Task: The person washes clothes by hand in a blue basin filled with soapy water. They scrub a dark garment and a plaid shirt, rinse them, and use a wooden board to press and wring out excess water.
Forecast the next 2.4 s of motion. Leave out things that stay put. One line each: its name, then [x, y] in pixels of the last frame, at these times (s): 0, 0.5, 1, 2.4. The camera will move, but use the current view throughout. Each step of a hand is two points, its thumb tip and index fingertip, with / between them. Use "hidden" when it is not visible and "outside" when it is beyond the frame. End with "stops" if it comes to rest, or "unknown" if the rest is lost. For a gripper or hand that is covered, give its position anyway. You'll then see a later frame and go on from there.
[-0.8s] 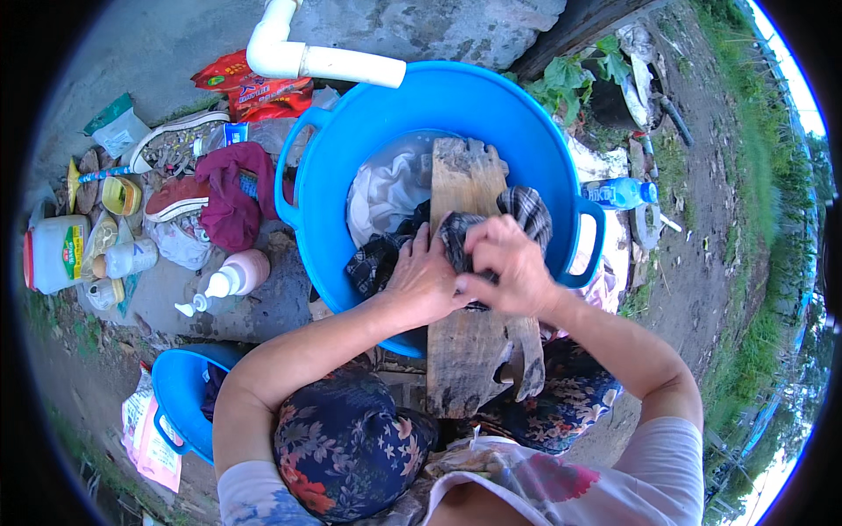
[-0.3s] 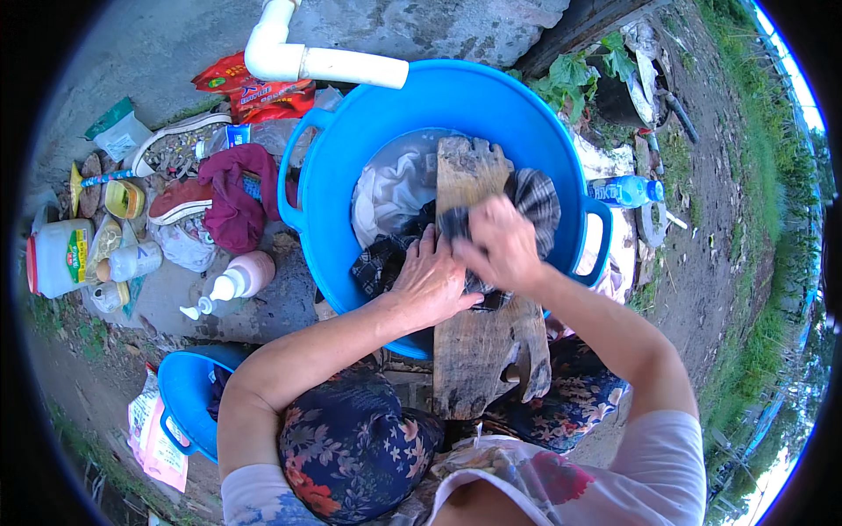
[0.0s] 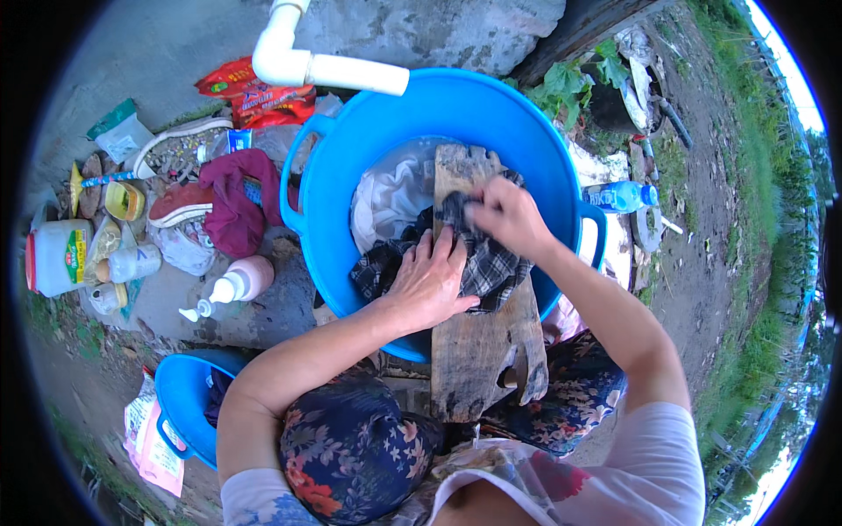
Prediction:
dark plaid shirt: [463, 252] [484, 224] [456, 199] [446, 255]
left hand: [471, 301]/[454, 239] [437, 262]/[441, 219] [399, 186]/[402, 174] [440, 167]/[421, 149]
right hand: [469, 214]/[485, 213] [542, 180]/[540, 169] [548, 155]/[544, 140] [596, 204]/[614, 202]

